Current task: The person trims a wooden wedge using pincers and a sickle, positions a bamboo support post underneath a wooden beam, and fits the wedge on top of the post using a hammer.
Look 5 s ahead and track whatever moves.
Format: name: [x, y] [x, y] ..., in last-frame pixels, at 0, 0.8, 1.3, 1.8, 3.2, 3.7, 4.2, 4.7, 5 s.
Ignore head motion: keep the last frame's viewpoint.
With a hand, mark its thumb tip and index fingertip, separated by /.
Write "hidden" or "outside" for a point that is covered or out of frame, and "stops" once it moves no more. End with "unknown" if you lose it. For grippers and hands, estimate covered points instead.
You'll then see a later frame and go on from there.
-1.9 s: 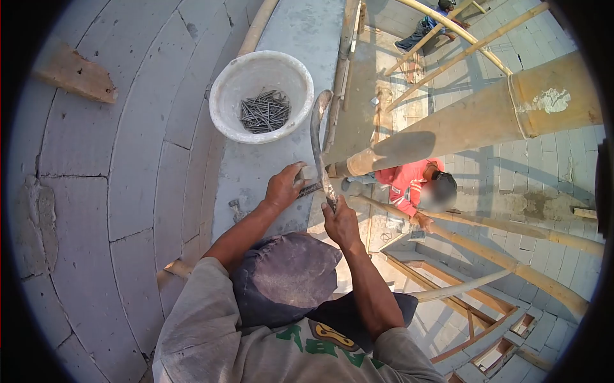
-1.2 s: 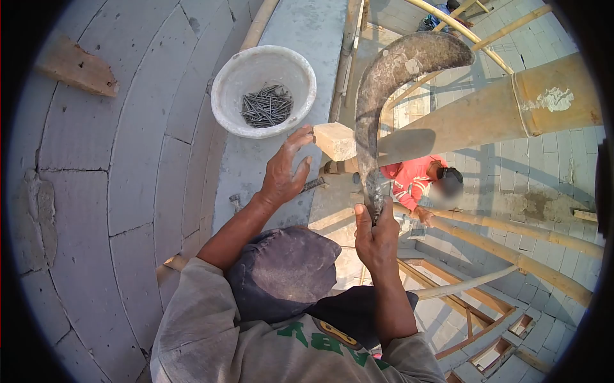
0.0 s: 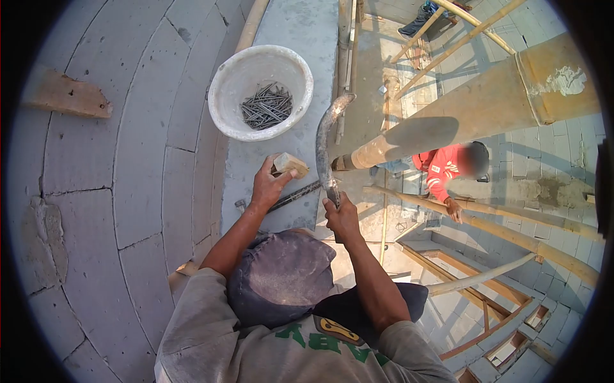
curved metal sickle: [322, 151] [334, 151] [332, 147] [332, 134] [322, 138] [336, 126] [339, 125] [341, 121] [314, 142]
small wooden wedge block: [291, 166] [295, 159] [307, 163] stops
left hand: [295, 173]/[285, 157] [297, 164]/[288, 153] [314, 170]/[308, 157] [313, 169]/[308, 155] [309, 173]/[306, 157] stops
right hand: [325, 200]/[332, 202] [336, 209]/[346, 205] [334, 205]/[343, 200] [333, 195]/[343, 189] [329, 197]/[338, 192] [336, 186]/[345, 183] [338, 186]/[347, 185] [337, 181]/[346, 177] [325, 188]/[335, 187]

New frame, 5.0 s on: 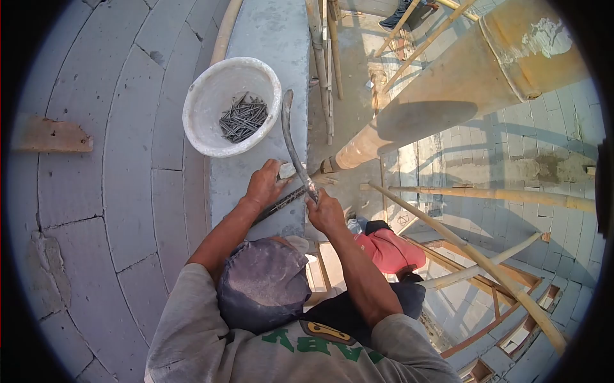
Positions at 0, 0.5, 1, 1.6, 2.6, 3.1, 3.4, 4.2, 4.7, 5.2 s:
curved metal sickle: [291, 148] [303, 147] [291, 144] [308, 125] [289, 141] [291, 145] [309, 125] [316, 101] [304, 113] [284, 123]
small wooden wedge block: [287, 171] [288, 171] [286, 171] [289, 172] [287, 173] [287, 171] [290, 157] [294, 160] [283, 164] [257, 174]
left hand: [288, 180]/[285, 165] [288, 172]/[285, 157] [288, 180]/[286, 165] [288, 180]/[287, 166] [289, 181]/[288, 166] [289, 181]/[288, 165] [291, 169]/[288, 152] [284, 178]/[292, 158] [284, 174]/[279, 155] [251, 176]/[247, 171]
right hand: [307, 194]/[317, 192] [308, 192]/[318, 190] [303, 194]/[312, 190] [312, 184]/[320, 179] [302, 191]/[311, 188] [309, 193]/[317, 187] [312, 182]/[321, 177] [314, 159]/[323, 156] [309, 157]/[312, 160] [290, 141]/[298, 134]

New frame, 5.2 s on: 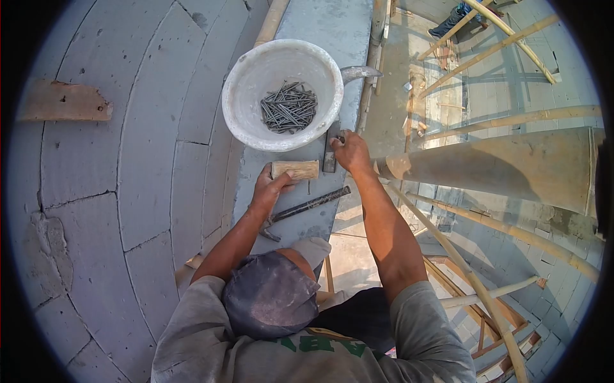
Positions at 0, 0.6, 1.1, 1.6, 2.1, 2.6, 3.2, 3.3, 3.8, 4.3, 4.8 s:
curved metal sickle: [336, 123] [343, 112] stops
small wooden wedge block: [296, 170] [299, 180] [325, 190] [336, 200] [337, 198] [339, 198] [342, 197] [342, 198] [350, 201] [444, 258] hidden
claw hammer with dark handle: [301, 208] [303, 233] [365, 250] [382, 256] [372, 241] [387, 245] [399, 253] [409, 259] [393, 265] [472, 380] hidden
left hand: [291, 172]/[285, 164] [298, 185]/[284, 172] [321, 201]/[310, 183] [322, 208]/[329, 193] [323, 205]/[329, 190] [325, 209]/[329, 195] [329, 206]/[332, 192] [328, 207]/[331, 192] [340, 213]/[337, 200] [437, 276]/[426, 252] unknown
right hand: [336, 141]/[346, 135] [310, 238]/[311, 229] [360, 268]/[367, 276] [374, 265]/[368, 278] [367, 255]/[358, 264] [379, 260]/[365, 269] [380, 269]/[371, 273] [386, 274]/[376, 273] [383, 271]/[369, 284] [449, 379]/[423, 375] unknown

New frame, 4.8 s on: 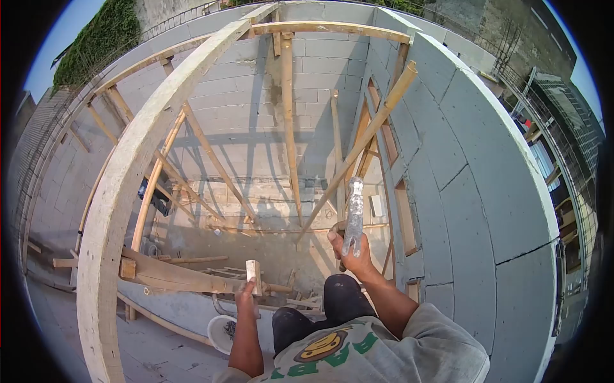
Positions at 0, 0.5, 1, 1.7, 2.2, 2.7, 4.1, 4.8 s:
small wooden wedge block: [253, 277] [239, 270] [258, 216] [275, 134] [261, 99] [242, 97] [275, 107] [254, 103]
claw hammer with dark handle: [351, 230] [403, 154] [427, 85] [383, 81] [293, 97] [278, 107] [307, 105] [285, 102]
bamboo support post: [365, 141] [365, 141] [377, 114] [351, 108] [292, 121] [279, 126] [284, 128] [273, 129]
left hand: [251, 279]/[253, 277] [232, 270]/[235, 268] [255, 215]/[256, 217] [272, 132]/[273, 137] [259, 95]/[256, 104] [240, 91]/[236, 107] [295, 117]/[253, 121] [246, 105]/[247, 112]
right hand: [330, 238]/[333, 238] [397, 146]/[396, 142] [419, 70]/[420, 70] [372, 63]/[370, 61] [266, 79]/[263, 82] [248, 88]/[246, 100] [270, 95]/[270, 102] [248, 86]/[248, 96]

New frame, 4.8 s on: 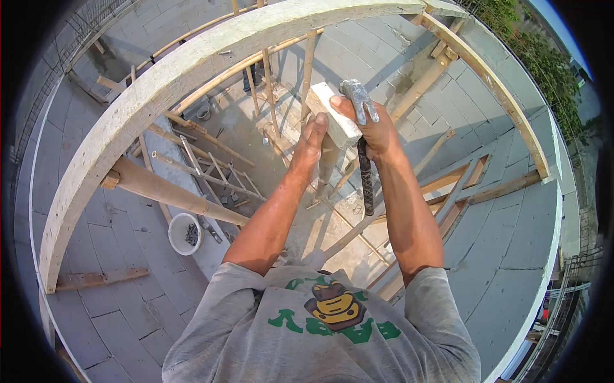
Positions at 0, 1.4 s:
small wooden wedge block: [333, 115] [309, 70]
claw hammer with dark handle: [363, 148] [340, 108]
bamboo support post: [326, 163] [309, 134]
left hand: [318, 113]/[328, 109] [293, 69]/[312, 68]
right hand: [336, 95]/[334, 101] [310, 54]/[311, 66]

